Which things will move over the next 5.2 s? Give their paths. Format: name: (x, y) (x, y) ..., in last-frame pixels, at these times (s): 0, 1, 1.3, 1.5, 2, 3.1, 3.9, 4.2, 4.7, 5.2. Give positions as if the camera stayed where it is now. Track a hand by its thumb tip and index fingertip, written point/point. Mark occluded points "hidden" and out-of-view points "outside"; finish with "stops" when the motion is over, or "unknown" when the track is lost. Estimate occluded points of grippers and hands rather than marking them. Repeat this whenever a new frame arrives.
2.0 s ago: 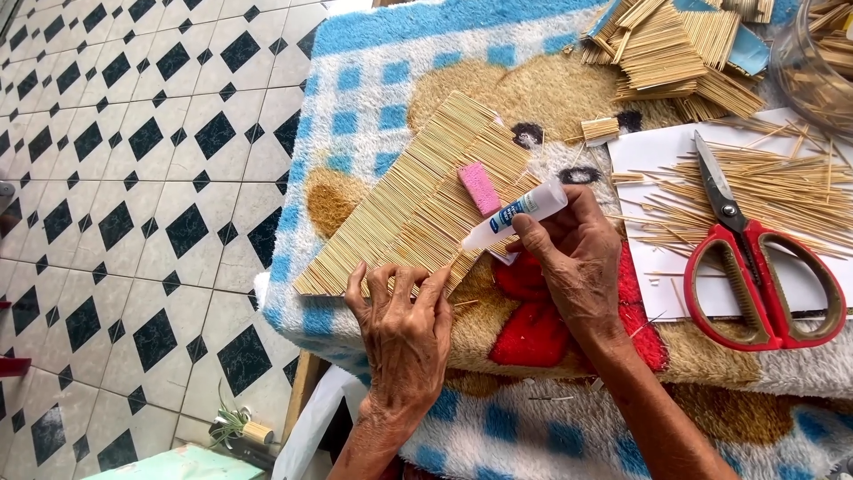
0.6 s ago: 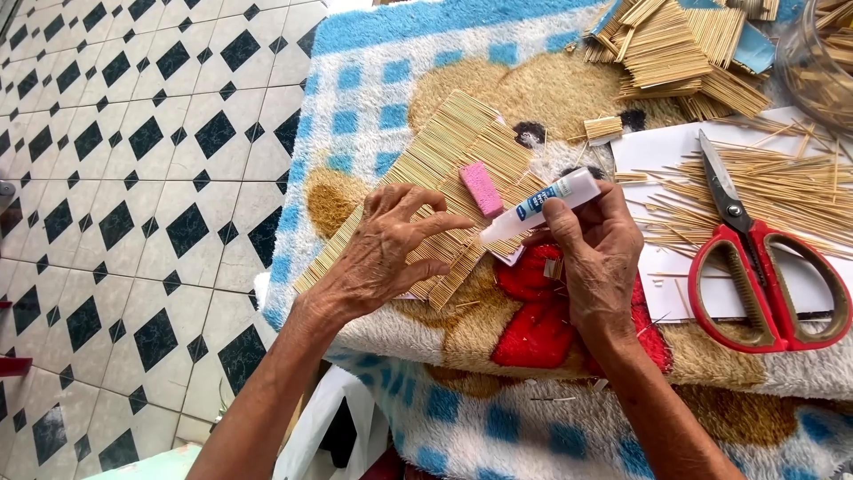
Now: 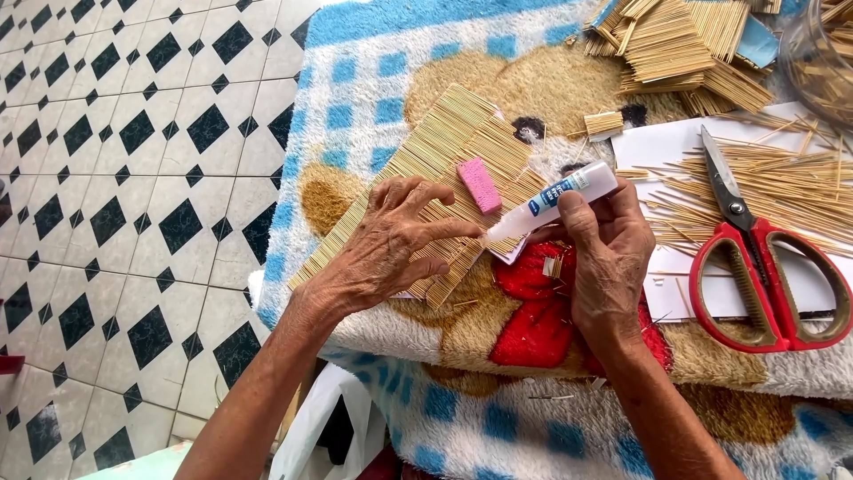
white glue bottle with blue label: (553, 201) (553, 203) (546, 204) (542, 205) (521, 214) (533, 212) (534, 212) (529, 216) stops
left hand: (450, 271)/(474, 234) (452, 270)/(480, 229) (457, 272)/(481, 230) (459, 274)/(482, 230) (462, 275)/(484, 225) stops
right hand: (575, 197)/(582, 186) (572, 199)/(579, 186) (560, 198)/(575, 182) (549, 201)/(565, 184) (525, 215)/(549, 192) (534, 212)/(560, 190) (527, 215)/(555, 191) (524, 220)/(554, 192) (517, 224)/(546, 197) (519, 222)/(547, 197)

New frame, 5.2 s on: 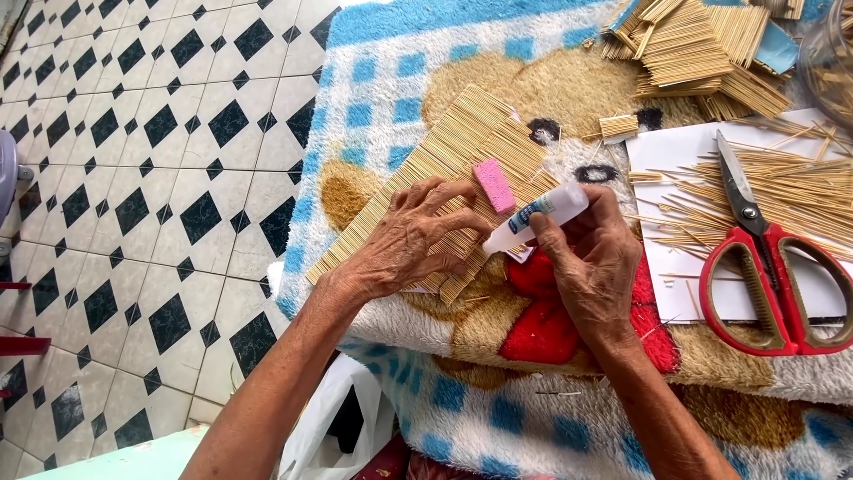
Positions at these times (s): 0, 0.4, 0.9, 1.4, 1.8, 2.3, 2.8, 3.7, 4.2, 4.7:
white glue bottle with blue label: (536, 219) (538, 217) (525, 227) (528, 227) (529, 225) (540, 219) (534, 222) (553, 215) (549, 216) (533, 223)
right hand: (530, 220)/(559, 195) (533, 222)/(562, 197) (520, 231)/(548, 202) (522, 234)/(546, 205) (523, 230)/(550, 202) (538, 220)/(569, 197) (530, 224)/(564, 203) (547, 214)/(587, 196) (545, 215)/(581, 197) (529, 223)/(563, 203)

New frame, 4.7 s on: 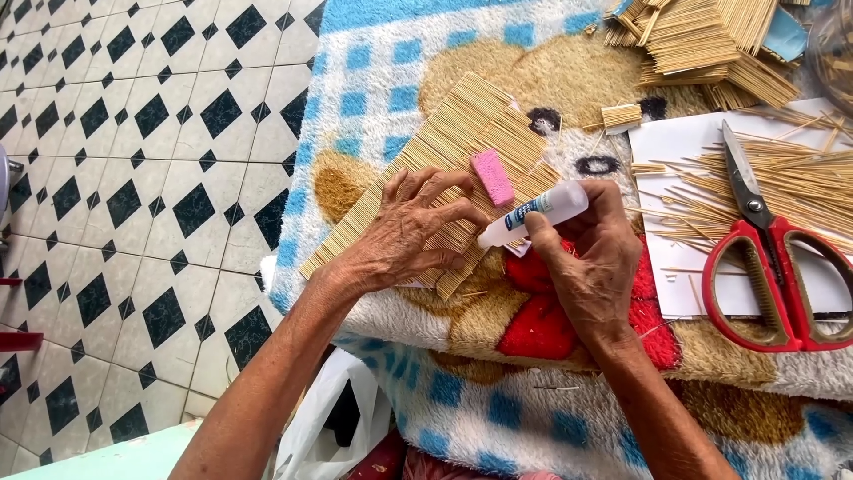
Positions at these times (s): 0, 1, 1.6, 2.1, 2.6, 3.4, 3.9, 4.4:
white glue bottle with blue label: (534, 215) (569, 201) outside outside outside hidden hidden hidden
left hand: (474, 269)/(484, 224) (465, 269)/(478, 227) (461, 283)/(478, 237) (452, 274)/(479, 228) (459, 274)/(467, 212) (458, 270)/(474, 205) (454, 276)/(466, 213) (451, 270)/(462, 210)
right hand: (530, 215)/(566, 194) (592, 194)/(598, 174) outside (686, 194)/(659, 158) (500, 253)/(462, 236) (497, 249)/(474, 230) (490, 248)/(468, 225) (488, 244)/(470, 238)

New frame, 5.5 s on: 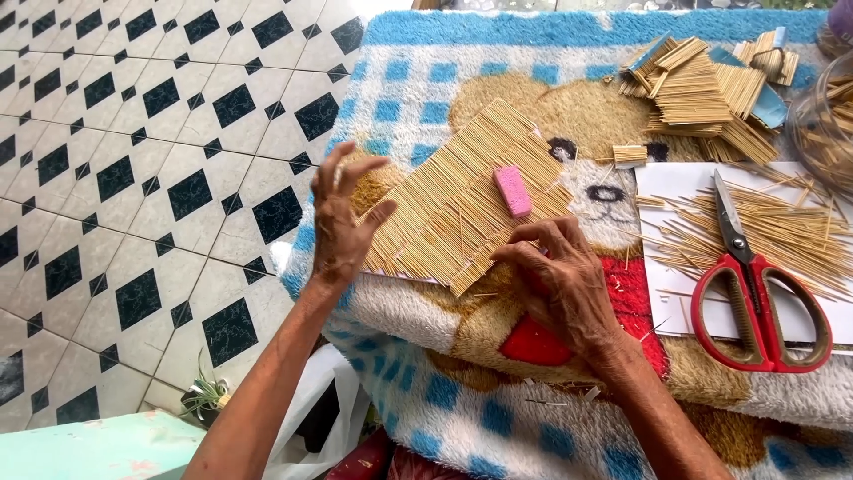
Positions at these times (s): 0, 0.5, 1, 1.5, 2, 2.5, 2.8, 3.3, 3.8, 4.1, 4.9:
large toothpick-covered panel: (458, 201) (458, 201) (458, 201) (458, 201) (458, 201) (458, 201) (458, 201) (458, 217) (473, 214) stops
pink rectangular block: (513, 191) (513, 191) (513, 191) (513, 191) (513, 191) (513, 191) (513, 191) (513, 191) (513, 191) (513, 191) (462, 256)
single toothpick: (461, 229) hidden hidden hidden (428, 188) (438, 185) stops
left hand: (404, 197)/(387, 158) (331, 125)/(326, 119) (330, 127)/(323, 123) (337, 129)/(326, 126) (339, 127)/(322, 125) (330, 125)/(318, 127) (320, 130)/(316, 131) (354, 295)/(338, 236) (352, 257)/(347, 207) (302, 248)/(317, 177) (297, 143)/(301, 139)
right hand: (515, 257)/(496, 256) (461, 224)/(462, 205) (457, 215)/(448, 202) (454, 212)/(448, 216) (455, 172)/(457, 170) (557, 189)/(555, 169) (576, 201)/(560, 178) (586, 222)/(570, 181) (596, 254)/(582, 208) (544, 223)/(556, 211) (478, 260)/(468, 246)

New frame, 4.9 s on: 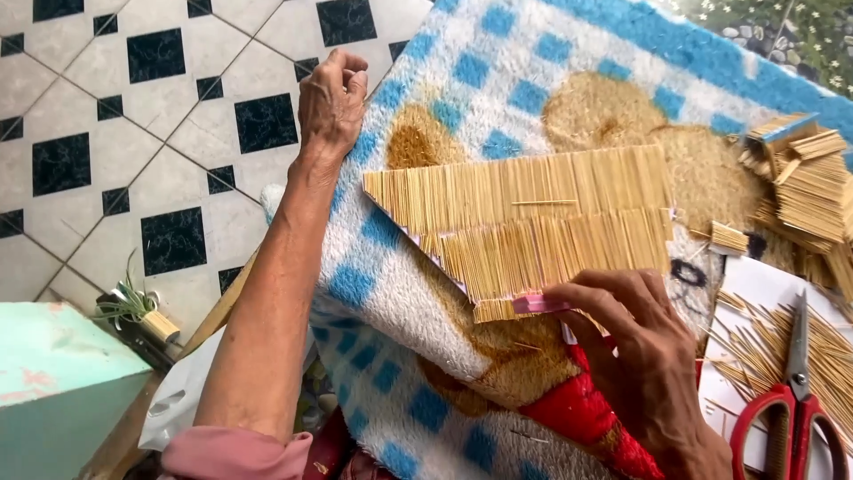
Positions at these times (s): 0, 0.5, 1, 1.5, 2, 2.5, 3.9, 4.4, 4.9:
pink rectangular block: (542, 304) (519, 296) (528, 328) (530, 325) (530, 321) (529, 321) (521, 319) (524, 326) (527, 320)
right hand: (557, 314)/(555, 296) (544, 315)/(536, 292) (548, 345)/(541, 327) (556, 346)/(545, 323) (556, 346)/(546, 320) (554, 348)/(544, 321) (544, 337)/(535, 318) (552, 348)/(539, 325) (553, 340)/(542, 319)

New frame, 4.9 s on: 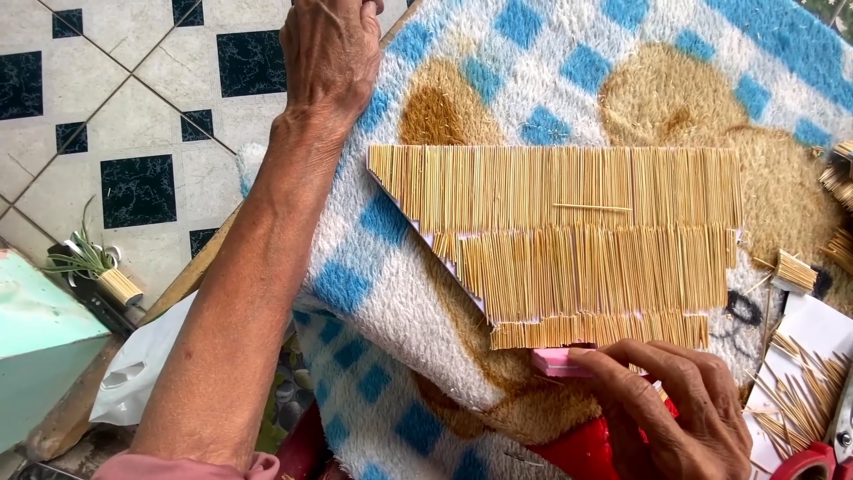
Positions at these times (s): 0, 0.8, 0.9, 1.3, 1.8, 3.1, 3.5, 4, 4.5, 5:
pink rectangular block: (566, 363) (534, 340) (533, 339) (530, 345) (556, 363) (581, 379) (572, 387) (600, 422) (561, 405) (565, 379)
red-handled scissors: (834, 456) (834, 456) (834, 456) (834, 456) (834, 456) outside (667, 457) outside outside (606, 419)
left hand: outside/(370, 5) outside/(367, 9) outside/(366, 13) outside/(365, 2) (572, 381)/(551, 312) (543, 372)/(552, 372) (537, 375)/(535, 381) (559, 421)/(563, 422) (537, 401)/(530, 405) (549, 373)/(548, 382)
right hand: (589, 384)/(581, 360) (558, 355)/(557, 333) (553, 352)/(553, 331) (553, 357)/(550, 338) (567, 370)/(572, 357) outside outside outside outside outside

